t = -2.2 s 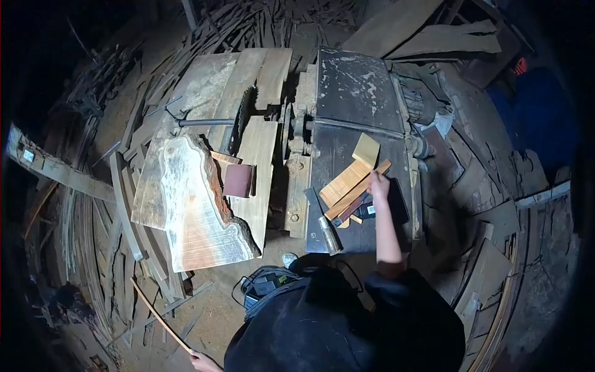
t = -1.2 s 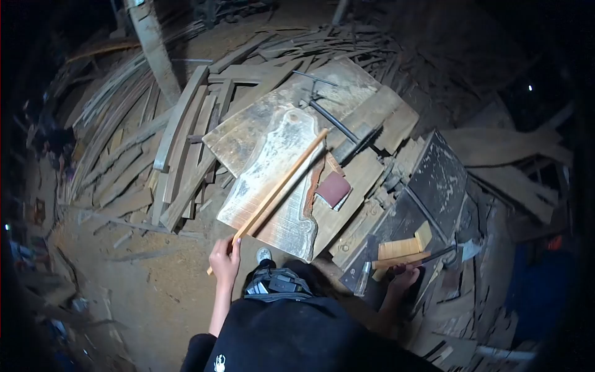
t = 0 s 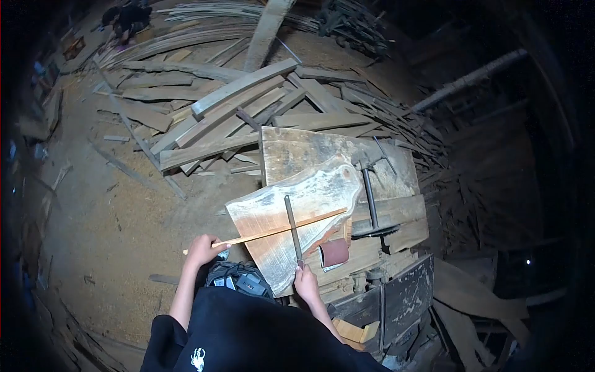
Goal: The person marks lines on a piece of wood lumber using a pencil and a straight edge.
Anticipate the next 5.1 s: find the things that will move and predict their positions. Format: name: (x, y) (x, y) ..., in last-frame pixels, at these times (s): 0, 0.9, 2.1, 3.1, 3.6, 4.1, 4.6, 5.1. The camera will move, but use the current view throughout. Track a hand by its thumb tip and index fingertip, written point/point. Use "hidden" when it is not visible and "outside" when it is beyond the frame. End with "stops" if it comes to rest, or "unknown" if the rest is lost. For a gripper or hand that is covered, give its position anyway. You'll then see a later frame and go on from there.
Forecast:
long thin wooden strip: (268, 232) (258, 236) (285, 234) (291, 230) (292, 229) (293, 223) (294, 224) (296, 231)
thin dark metal saw blade: (294, 231) (294, 225) (271, 232) (326, 214) (323, 213) (329, 209) stops
left hand: (228, 247)/(217, 245) (193, 246)/(192, 240) (231, 253)/(225, 248) (226, 252)/(222, 249) (223, 253)/(218, 248) (220, 252)/(215, 248) (220, 252)/(216, 248) (273, 266)/(259, 237)
right hand: (297, 268)/(300, 269) (296, 265)/(297, 263) (281, 270)/(285, 271) (326, 252)/(325, 254) (329, 248)/(329, 249) (339, 246)/(336, 247) (335, 246)/(335, 248) (332, 244)/(330, 248)

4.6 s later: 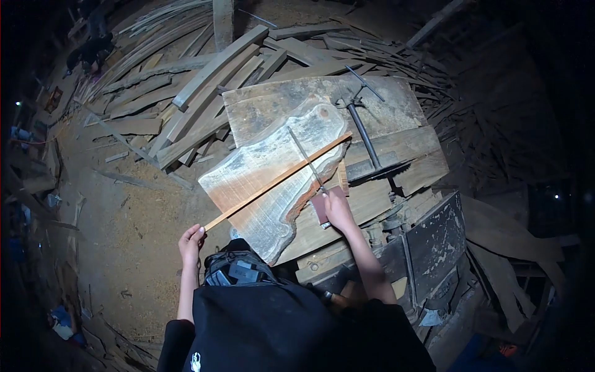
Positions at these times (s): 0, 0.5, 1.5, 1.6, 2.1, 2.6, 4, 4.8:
long thin wooden strip: (275, 182) (262, 188) (272, 183) (272, 183) (268, 185) (266, 187) (263, 189) (273, 182)
thin dark metal saw blade: (307, 160) (308, 159) (307, 159) (307, 159) (307, 159) (288, 169) (249, 188) (252, 192)
left hand: (202, 229)/(200, 226) (247, 232)/(226, 203) (274, 220)/(249, 195) (274, 220)/(249, 195) (274, 222)/(249, 196) (273, 222)/(249, 196) (260, 225)/(246, 207) (251, 200)/(249, 193)
right hand: (326, 197)/(328, 199) (321, 195)/(323, 201) (325, 195)/(327, 199) (326, 194)/(328, 199) (324, 194)/(326, 197) (303, 209)/(304, 208) (272, 225)/(277, 227) (272, 228)/(277, 230)

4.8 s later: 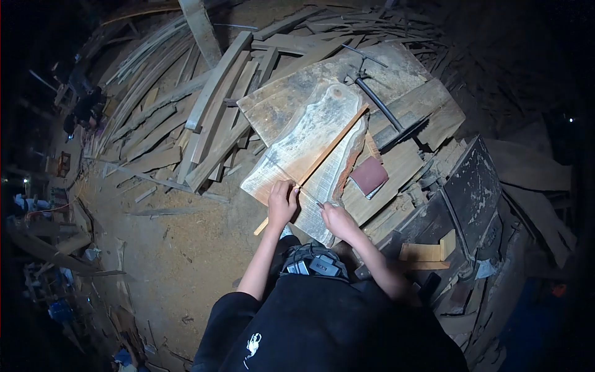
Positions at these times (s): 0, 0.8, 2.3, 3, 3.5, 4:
thin dark metal saw blade: (294, 182) (293, 181) (302, 190) (331, 207) (305, 184) (299, 186)
right hand: (322, 211)/(327, 212) (322, 212)/(327, 212) (331, 214)/(335, 216) (357, 242)/(361, 243) (331, 216)/(335, 215) (326, 211)/(330, 213)

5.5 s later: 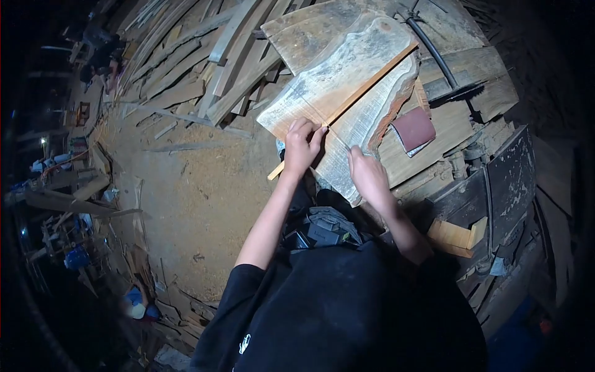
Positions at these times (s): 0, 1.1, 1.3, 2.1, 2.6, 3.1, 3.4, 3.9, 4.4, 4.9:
thin dark metal saw blade: (321, 120) (333, 131) (338, 135) (414, 152) (334, 119) (328, 122) stops
right hand: (349, 155)/(356, 158) (362, 173)/(369, 176) (368, 176)/(374, 181) (402, 205)/(396, 201) (365, 159)/(366, 158) (360, 157)/(365, 159) stops

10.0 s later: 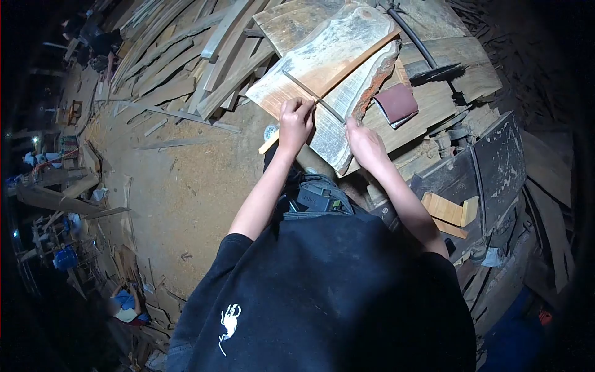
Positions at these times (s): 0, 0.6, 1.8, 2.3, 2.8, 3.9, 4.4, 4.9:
thin dark metal saw blade: (315, 97) (314, 97) (315, 99) (314, 99) (314, 100) (350, 140) (312, 83) (302, 84)
right hand: (349, 129)/(355, 128) (348, 132)/(352, 128) (342, 138)/(349, 137) (345, 135)/(352, 136) (345, 138)/(349, 137) (373, 181)/(379, 180) (337, 123)/(342, 127) (328, 112)/(336, 118)

